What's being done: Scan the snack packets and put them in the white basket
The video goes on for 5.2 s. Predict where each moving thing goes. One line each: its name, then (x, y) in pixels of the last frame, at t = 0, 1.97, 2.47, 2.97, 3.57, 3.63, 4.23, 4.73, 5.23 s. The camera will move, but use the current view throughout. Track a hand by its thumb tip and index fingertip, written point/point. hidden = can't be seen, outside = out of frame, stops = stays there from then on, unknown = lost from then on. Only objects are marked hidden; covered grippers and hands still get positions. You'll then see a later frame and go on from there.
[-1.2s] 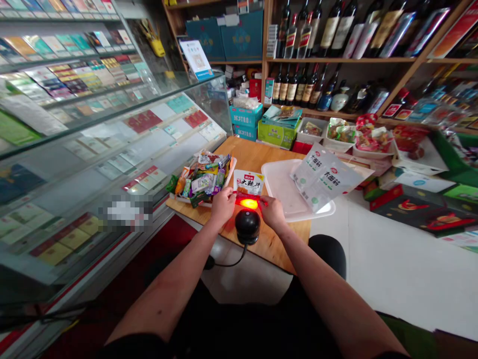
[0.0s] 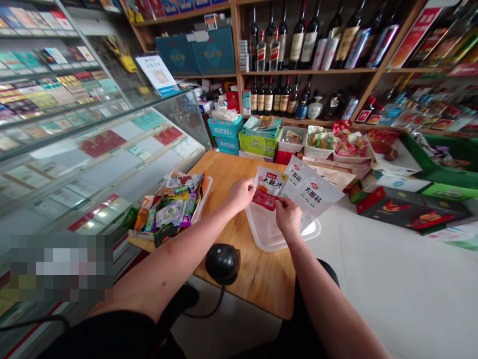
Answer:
red and white snack packet: (267, 188) (284, 189) stops
red and white snack packet: hidden hidden hidden (184, 202) (185, 213) (182, 219) (183, 256) (183, 263) (194, 234)
right hand: (279, 202)/(276, 201) (260, 217)/(268, 209) (209, 241)/(214, 230) (179, 220)/(195, 224) (196, 207)/(195, 209) (198, 209)/(196, 209) (205, 225)/(190, 224) (176, 288)/(178, 269) (202, 249)/(204, 240)

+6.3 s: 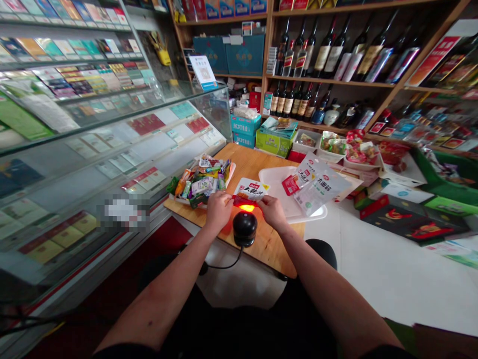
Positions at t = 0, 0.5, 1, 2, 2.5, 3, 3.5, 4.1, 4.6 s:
red and white snack packet: (249, 193) (250, 193) (251, 194) (306, 197) (314, 200) (312, 200) (301, 194) (299, 193) (297, 196)
left hand: (233, 199)/(234, 201) (234, 200)/(236, 202) (238, 197)/(239, 198) (303, 194)/(301, 192) (315, 206)/(313, 201) (307, 219)/(304, 212) (299, 223)/(298, 212) (238, 230)/(240, 232) (215, 205)/(216, 202)
right hand: (257, 201)/(254, 202) (258, 202)/(254, 202) (261, 200)/(257, 203) (314, 205)/(311, 211) (318, 206)/(320, 206) (313, 210)/(324, 208) (302, 205)/(309, 203) (289, 210)/(292, 205) (235, 197)/(235, 201)

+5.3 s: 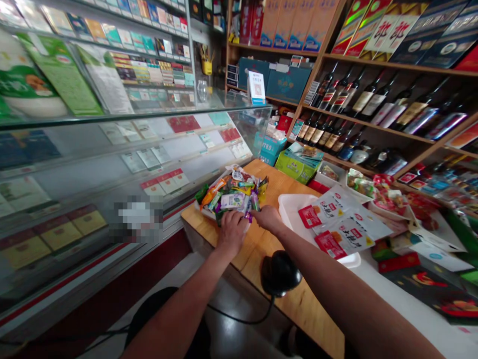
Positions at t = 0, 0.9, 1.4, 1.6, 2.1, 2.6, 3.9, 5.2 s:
short purple and green candy stick: (249, 215) (306, 270) (297, 240) (291, 231) (287, 227) (277, 227) (306, 234) hidden
black barcode scanner: (280, 273) (276, 266) (271, 259) stops
left hand: (243, 230)/(250, 221) (272, 286)/(273, 256) (273, 230)/(271, 223) (283, 227)/(281, 220) (278, 227)/(275, 221) (267, 226)/(263, 221) (293, 222)/(298, 229) (248, 205)/(246, 203)
right hand: (252, 211)/(258, 218) (299, 276)/(291, 278) (297, 246)/(293, 242) (292, 238)/(289, 225) (296, 233)/(291, 230) (288, 236)/(282, 226) (310, 241)/(311, 235) (303, 237)/(300, 233)

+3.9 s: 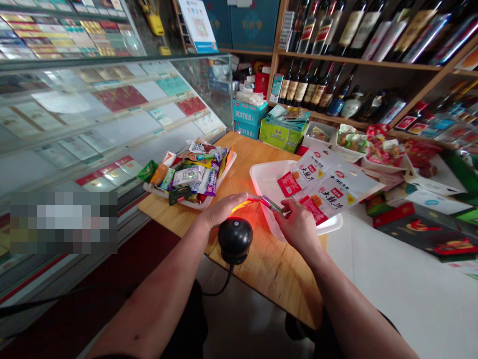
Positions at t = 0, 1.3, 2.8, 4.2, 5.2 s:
short purple and green candy stick: (272, 205) hidden (291, 214) hidden hidden
long purple candy stick: (212, 179) (212, 179) (232, 201) (246, 198) (268, 198)
left hand: (246, 194)/(259, 201) (198, 183)/(198, 181) (209, 194)/(211, 195) (226, 196)/(228, 194) (275, 184)/(269, 185)
right hand: (278, 212)/(281, 205) (268, 209)/(267, 205) (255, 208)/(252, 209) (277, 201)/(273, 203) (294, 208)/(293, 213)

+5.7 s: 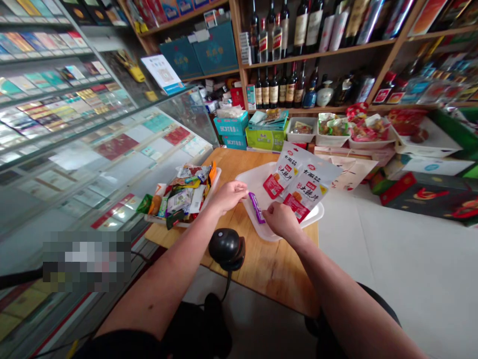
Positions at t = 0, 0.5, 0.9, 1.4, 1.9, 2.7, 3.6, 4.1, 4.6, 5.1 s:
small white and green snack packet: (179, 200) (179, 200) (179, 200) (179, 200) (179, 202) (189, 204) (206, 207) (213, 211) stops
left hand: (249, 192)/(248, 189) (211, 201)/(213, 200) (170, 211)/(165, 207) (162, 213)/(160, 208) (165, 216)/(165, 213) (158, 218)/(167, 207) (189, 221)/(195, 214) (192, 220)/(204, 223) (195, 219)/(207, 223) (200, 218)/(209, 224)
right hand: (266, 211)/(269, 216) (259, 210)/(262, 214) (245, 208)/(248, 212) (183, 206)/(182, 199) (175, 202)/(180, 204) (194, 195)/(196, 198) (210, 206)/(214, 202) (221, 211)/(226, 205) (224, 210)/(230, 204) (225, 210)/(231, 204)

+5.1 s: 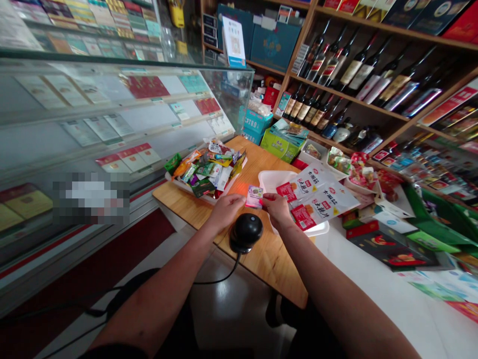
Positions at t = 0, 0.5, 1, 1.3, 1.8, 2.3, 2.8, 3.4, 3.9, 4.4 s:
small white and green snack packet: (255, 196) (266, 194) (284, 201) (282, 210) (282, 215) (282, 221) (282, 221) hidden hidden hidden
dark green snack packet: (203, 186) (203, 186) (203, 186) (203, 186) (203, 186) (203, 184) (211, 182) (219, 187) (228, 183) (240, 191)
left hand: (246, 198)/(247, 206) (257, 200)/(261, 201) (259, 201)/(261, 202) (259, 200)/(261, 202) (238, 194)/(239, 193) (203, 194)/(204, 188) (193, 177)/(194, 178) (198, 180)/(207, 181) (221, 191)/(220, 195) (229, 196)/(229, 200)
right hand: (260, 199)/(264, 196) (272, 196)/(274, 192) (290, 202)/(292, 196) (293, 208)/(293, 203) (271, 195)/(270, 193) (241, 191)/(240, 189) (231, 190)/(231, 187) (231, 189)/(232, 187) (242, 186)/(239, 193) (248, 196)/(249, 200)

